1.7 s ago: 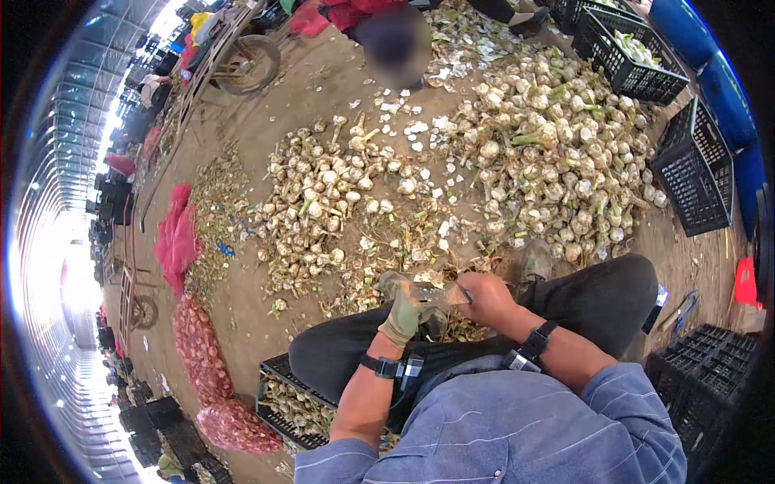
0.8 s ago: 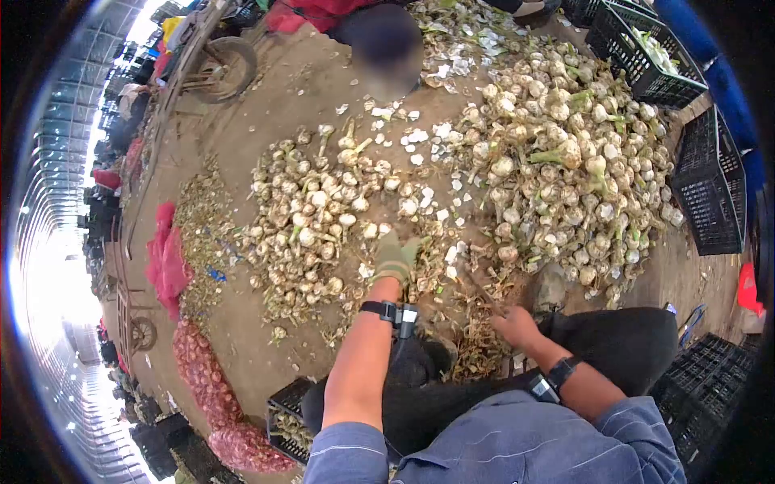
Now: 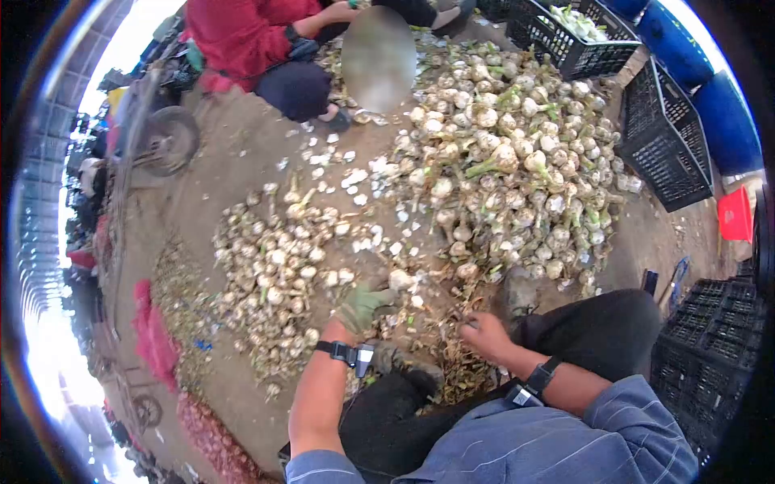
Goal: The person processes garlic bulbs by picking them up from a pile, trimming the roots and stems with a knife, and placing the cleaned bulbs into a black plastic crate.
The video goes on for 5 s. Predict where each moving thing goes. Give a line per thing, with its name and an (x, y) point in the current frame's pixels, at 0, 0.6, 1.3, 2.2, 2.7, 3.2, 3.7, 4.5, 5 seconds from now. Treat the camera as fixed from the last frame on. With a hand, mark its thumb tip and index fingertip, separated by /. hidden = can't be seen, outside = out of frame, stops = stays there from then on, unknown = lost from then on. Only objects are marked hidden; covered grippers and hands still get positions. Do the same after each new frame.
knife: (464, 319) (446, 378) (458, 342) (451, 312) (446, 310) (456, 355) (441, 393) (436, 397) (451, 336)
garlic bulb: (400, 280) (424, 366) (421, 399) hidden hidden hidden hidden hidden hidden
garlic bulb: hidden hidden hidden (329, 277) (353, 289) (423, 357) (420, 398) (397, 408) (401, 392)
left hand: (396, 295)/(400, 277) (430, 378)/(430, 357) (427, 407)/(434, 400) (326, 287)/(313, 284) (343, 276)/(344, 282) (411, 365)/(413, 347) (438, 405)/(435, 385) (422, 400)/(432, 389) (407, 395)/(416, 391)
right hand: (460, 330)/(462, 323) (462, 390)/(474, 377) (464, 353)/(470, 343) (457, 337)/(463, 333) (453, 333)/(460, 334) (455, 370)/(460, 361) (464, 406)/(473, 392) (458, 399)/(464, 385) (463, 365)/(464, 353)

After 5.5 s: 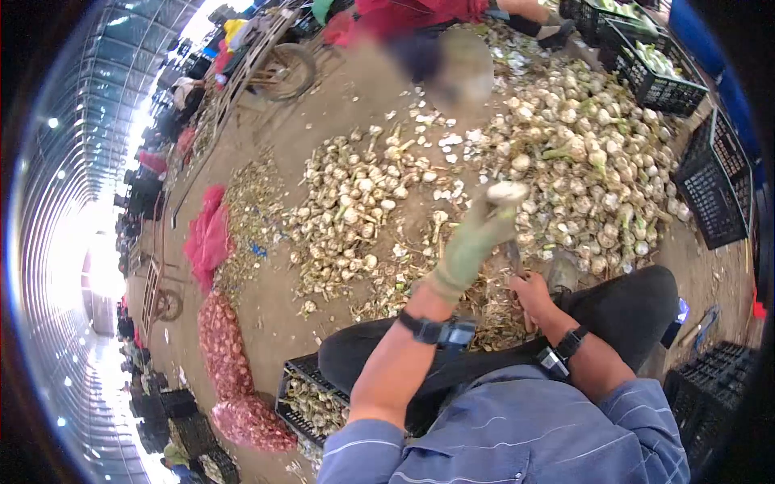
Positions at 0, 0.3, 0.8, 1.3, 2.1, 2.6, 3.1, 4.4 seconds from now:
knife: (515, 261) (513, 254) (505, 261) (499, 259) (497, 281) (493, 268) (484, 289) (460, 309)
garlic bulb: hidden hidden hidden (384, 253) (456, 303) (446, 287) (454, 290) (456, 289)
left hand: (501, 221)/(503, 196) (450, 212)/(438, 206) (359, 217)/(356, 204) (395, 241)/(393, 237) (464, 280)/(466, 276) (448, 287)/(447, 264) (464, 298)/(462, 279) (442, 294)/(456, 281)
right hand: (508, 280)/(508, 284) (509, 278)/(513, 286) (502, 278)/(506, 285) (501, 278)/(507, 287) (502, 290)/(508, 286) (499, 293)/(504, 291) (492, 304)/(498, 301) (485, 321)/(494, 309)

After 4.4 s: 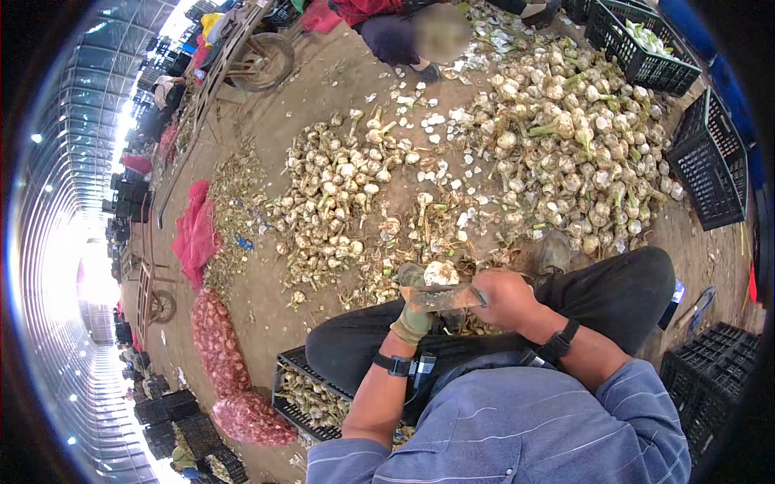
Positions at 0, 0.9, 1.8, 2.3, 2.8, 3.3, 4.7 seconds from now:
knife: (446, 296) (485, 264) (488, 249) (479, 246) (493, 262) (467, 284) (482, 253)
garlic bulb: hidden hidden hidden (402, 210) (438, 240) (459, 260) (427, 258)
left hand: (426, 281)/(442, 267) (436, 287)/(442, 277) (386, 227)/(380, 221) (408, 212)/(396, 204) (436, 251)/(449, 243) (448, 265)/(460, 255) (437, 271)/(432, 243)
right hand: (473, 307)/(482, 294) (490, 278)/(502, 277) (494, 273)/(505, 277) (485, 271)/(499, 274) (490, 278)/(496, 271) (484, 298)/(498, 287) (489, 276)/(498, 276)

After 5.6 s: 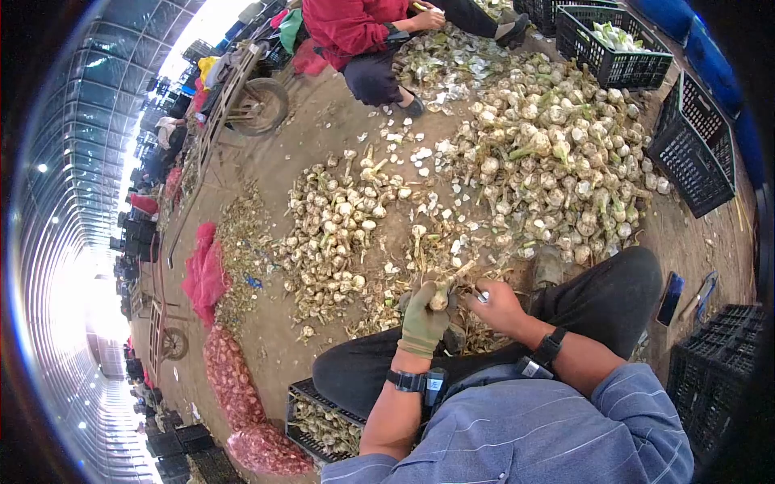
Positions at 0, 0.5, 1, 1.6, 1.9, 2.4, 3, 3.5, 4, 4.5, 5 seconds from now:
knife: (472, 290) (467, 285) (474, 269) (482, 266) (485, 266) (465, 271) (481, 277) (474, 267) (475, 282) (479, 272) (488, 254)
garlic bulb: (437, 298) (422, 297) (475, 133) hidden hidden hidden hidden hidden hidden hidden hidden
garlic bulb: (418, 231) (418, 231) (418, 231) (419, 231) (423, 219) (453, 252) (445, 287) (395, 268) (431, 283) (446, 171) hidden
left hand: (428, 286)/(433, 274) (410, 286)/(422, 276) (408, 173)/(417, 173) (421, 237)/(409, 230) (421, 229)/(425, 220) (464, 273)/(460, 254) (456, 304)/(463, 286) (404, 276)/(400, 254) (433, 277)/(431, 268) (439, 176)/(437, 166) (415, 215)/(404, 211)
right hand: (469, 298)/(476, 296) (473, 299)/(481, 296) (481, 291)/(492, 291) (483, 283)/(494, 288) (482, 273)/(488, 272) (477, 288)/(489, 283) (484, 292)/(493, 285) (478, 293)/(484, 287) (470, 292)/(475, 289) (480, 288)/(491, 291) (489, 275)/(497, 279)

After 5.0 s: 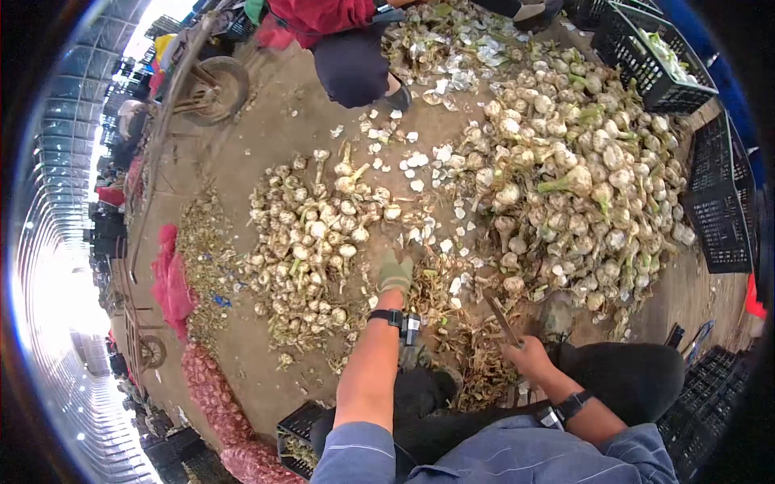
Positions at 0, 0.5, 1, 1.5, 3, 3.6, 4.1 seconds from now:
knife: (501, 319) (501, 314) (503, 367) (498, 363) (478, 377) (470, 395) (457, 411)
garlic bulb: hidden hidden (448, 375) (445, 422) (464, 399) (462, 406) (445, 413)
left hand: (410, 255)/(394, 246) (422, 246)/(421, 228) (472, 355)/(472, 349) (462, 408)/(461, 399) (470, 409)/(472, 384) (466, 416)/(452, 395) (448, 413)/(459, 405)
right hand: (503, 349)/(508, 347) (502, 343)/(507, 345) (496, 377)/(498, 364) (499, 391)/(505, 383) (490, 407)/(494, 397) (483, 419)/(485, 407) (482, 424)/(494, 415)

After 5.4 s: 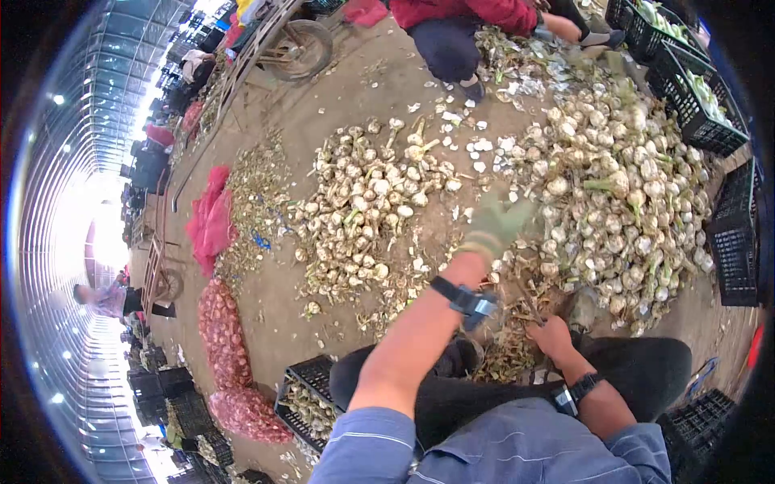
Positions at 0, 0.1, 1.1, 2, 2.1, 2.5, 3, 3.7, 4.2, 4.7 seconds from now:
knife: (530, 304) (529, 301) (528, 307) (515, 293) (517, 293) (514, 326) (491, 351) (493, 353) (491, 345) (526, 315)
garlic bulb: hidden hidden hidden (431, 222) (442, 227) (508, 310) (485, 323) stops
left hand: (525, 203)/(502, 189) (455, 205)/(440, 199) (399, 215)/(381, 211) (419, 232)/(425, 218) (429, 245)/(441, 224) (499, 341)/(510, 311) (487, 340)/(492, 328) (490, 349)/(494, 323) (492, 352)/(491, 331) (496, 344)/(473, 318)
right hand: (530, 328)/(538, 325) (530, 326)/(537, 324) (527, 328)/(534, 330) (520, 323)/(527, 320) (518, 324)/(525, 318) (520, 352)/(531, 347) (507, 371)/(522, 363) (512, 372)/(526, 363) (505, 359)/(520, 347) (522, 338)/(525, 330)

